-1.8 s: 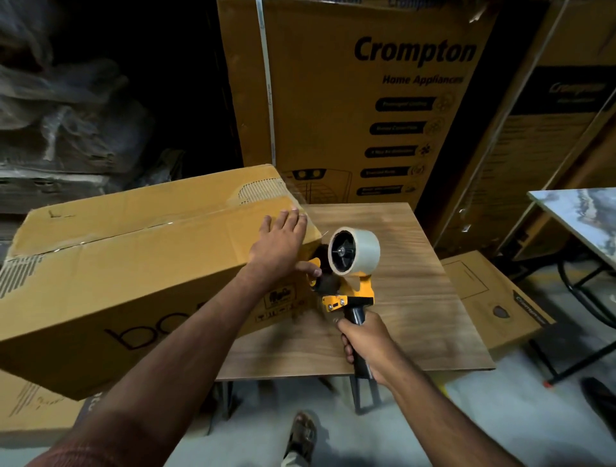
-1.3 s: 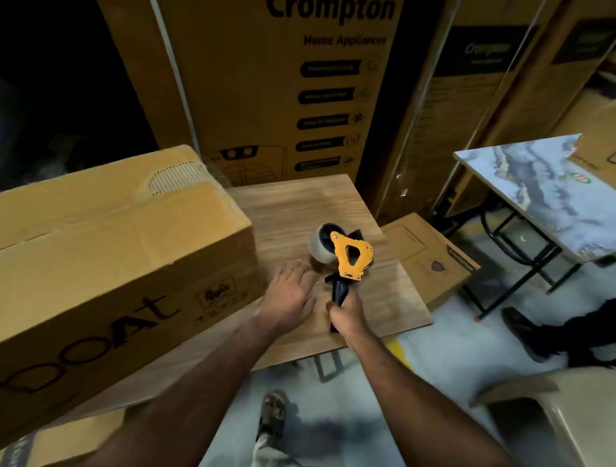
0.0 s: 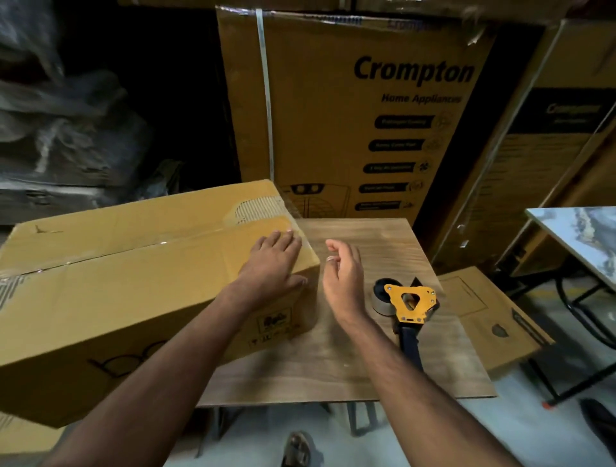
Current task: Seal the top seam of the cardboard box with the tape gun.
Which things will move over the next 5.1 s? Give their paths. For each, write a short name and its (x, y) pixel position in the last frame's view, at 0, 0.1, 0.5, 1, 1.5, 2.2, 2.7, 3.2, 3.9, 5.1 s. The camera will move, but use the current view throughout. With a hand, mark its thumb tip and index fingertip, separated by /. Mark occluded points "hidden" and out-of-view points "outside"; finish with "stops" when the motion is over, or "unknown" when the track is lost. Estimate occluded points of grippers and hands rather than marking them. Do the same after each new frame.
left hand: (309, 278)/(300, 231) (305, 292)/(302, 243) (290, 233)/(286, 225) (291, 224)/(282, 208) (292, 245)/(288, 228) (296, 265)/(298, 259) (314, 313)/(301, 261) (301, 303)/(287, 258) (279, 242)/(273, 239) (278, 244)/(280, 226)
right hand: (333, 258)/(327, 241) (327, 249)/(319, 235) (300, 212)/(295, 201) (293, 204)/(270, 220) (305, 224)/(281, 239) (313, 247)/(307, 241) (321, 263)/(301, 252) (317, 309)/(316, 276) (277, 231)/(278, 218) (263, 195)/(275, 185)

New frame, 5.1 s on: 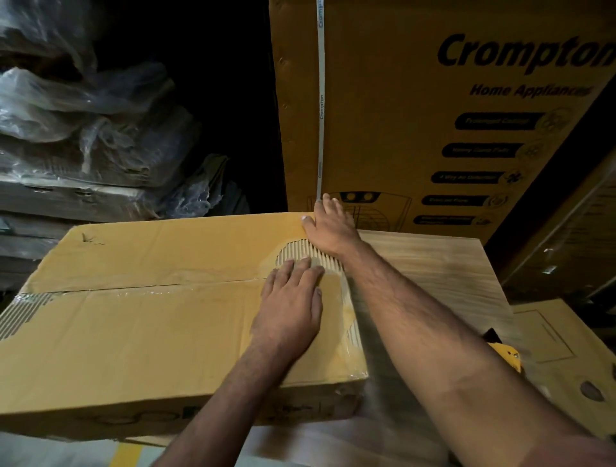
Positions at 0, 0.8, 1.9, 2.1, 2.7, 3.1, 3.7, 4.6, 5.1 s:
brown boAt cardboard box: (183, 323) (183, 323) (183, 323) (183, 323) (183, 323) (183, 323) (199, 329) (245, 331) (230, 348)
left hand: (318, 286)/(322, 260) (319, 283)/(323, 260) (318, 283)/(321, 266) (316, 284)/(323, 265) (324, 311)/(313, 286) (323, 319)/(316, 305) (364, 349)/(314, 302) outside/(136, 421) (160, 412)/(115, 398)
right hand: (306, 213)/(321, 199) (320, 207)/(334, 203) (334, 281)/(340, 260) (340, 305)/(350, 279) (364, 376)/(372, 385) (374, 376)/(377, 388) (368, 388)/(359, 374) (270, 454)/(286, 432) outside/(250, 405)

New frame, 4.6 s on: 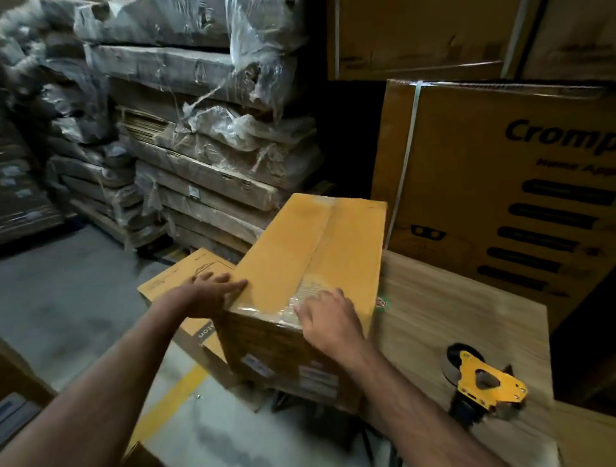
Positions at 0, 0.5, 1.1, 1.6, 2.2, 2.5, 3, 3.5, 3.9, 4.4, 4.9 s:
brown boAt cardboard box: (306, 284) (293, 293) (290, 278) (289, 269) (286, 266) (290, 264) stops
yellow and black tape gun: (482, 384) (482, 384) (482, 384) (482, 384) (482, 384) (482, 384) (480, 387) (462, 285) (436, 259) (431, 220) (416, 207)
left hand: (228, 319)/(244, 277) (255, 279)/(238, 268) (303, 303)/(299, 263) (320, 297)/(328, 262) (349, 303)/(352, 265) (430, 342)/(440, 319) (442, 388)/(436, 382) (474, 284)/(458, 220) (466, 234)/(436, 186) (399, 198)/(423, 223) (392, 204)/(394, 211)
right hand: (300, 299)/(310, 309) (292, 311)/(297, 292) (353, 306)/(362, 277) (378, 318)/(389, 282) (377, 323)/(382, 283) (427, 364)/(447, 353) (448, 419)/(454, 418) (452, 317)/(458, 316) (433, 292)/(434, 296) (421, 247)/(422, 250) (400, 228)/(401, 232)

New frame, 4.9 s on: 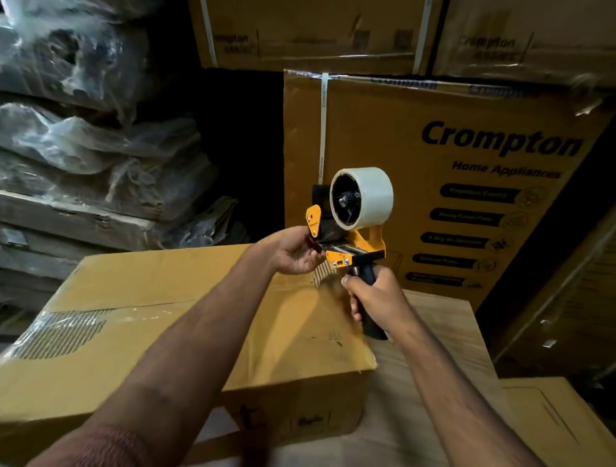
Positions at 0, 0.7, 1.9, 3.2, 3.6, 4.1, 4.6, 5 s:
yellow and black tape gun: (352, 239) (358, 231) (356, 258) (381, 299) (401, 343) (430, 394) (454, 408) (449, 417)
left hand: (321, 237)/(327, 249) (330, 234)/(331, 238) (325, 238)/(314, 250) (334, 271)/(334, 251) (346, 284)/(339, 262) (347, 307)/(349, 293) (356, 376)/(347, 337) (352, 338)/(351, 305)
right hand: (343, 277)/(345, 283) (348, 264)/(352, 267) (354, 295)/(355, 300) (376, 342)/(373, 344) (394, 395)/(397, 400) (418, 454)/(418, 457) (423, 457)/(423, 459) outside

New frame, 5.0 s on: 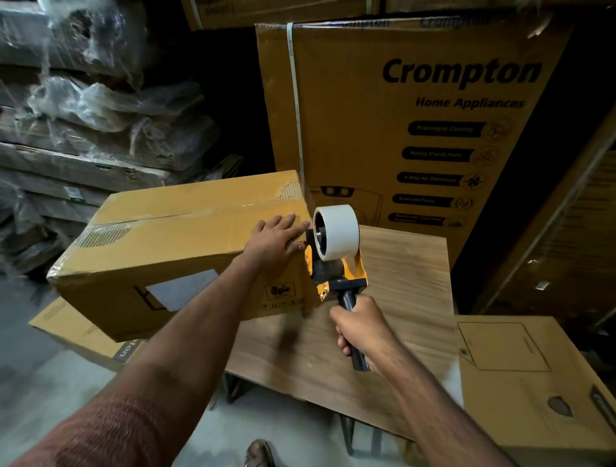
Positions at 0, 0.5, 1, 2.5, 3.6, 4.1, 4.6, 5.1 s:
yellow and black tape gun: (337, 270) (334, 273) (340, 272) (396, 297) stops
left hand: (302, 242)/(306, 220) (303, 262)/(307, 218) (307, 259)/(305, 216) (319, 229)/(303, 211) (313, 220)/(312, 210) (310, 224)/(311, 211) (309, 224)/(313, 215) (301, 234)/(305, 228)
right hand: (336, 313)/(335, 315) (331, 312)/(333, 316) (325, 313)/(330, 312) (342, 271)/(338, 270) (311, 177)/(323, 172) (343, 187)/(338, 196) (322, 217)/(328, 211) (314, 234)/(320, 238)

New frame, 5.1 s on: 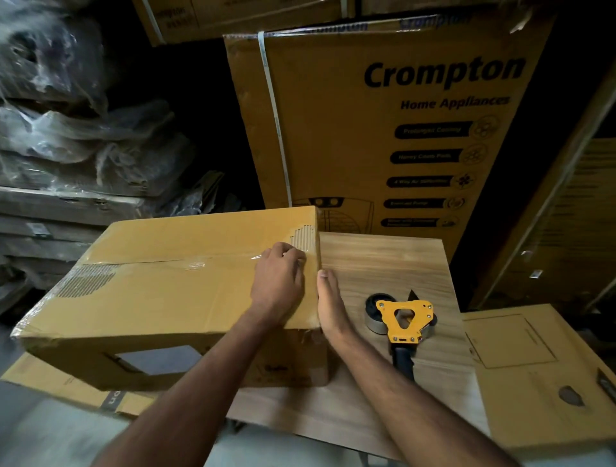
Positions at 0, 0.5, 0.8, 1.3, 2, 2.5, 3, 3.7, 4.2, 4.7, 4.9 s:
brown boAt cardboard box: (183, 297) (183, 297) (183, 297) (183, 297) (183, 297) (183, 297) (183, 297) (183, 297) (188, 304) (189, 330) (184, 338)
left hand: (298, 262)/(301, 253) (307, 298)/(307, 274) (317, 337)/(311, 276) (307, 297)/(310, 274) (296, 269)/(292, 248) (296, 268)/(293, 248) (296, 262)/(293, 242) (296, 261)/(293, 245) (295, 273)/(283, 260) (260, 359)/(261, 321) (223, 387)/(216, 340)
right hand: (314, 263)/(318, 262) (323, 268)/(318, 261) (322, 286)/(317, 273) (313, 306)/(308, 281) (316, 272)/(302, 258) (307, 222)/(301, 215) (301, 211)/(302, 198) (305, 234)/(313, 230) (307, 308)/(311, 277) (280, 295)/(276, 266) (250, 319)/(257, 290)

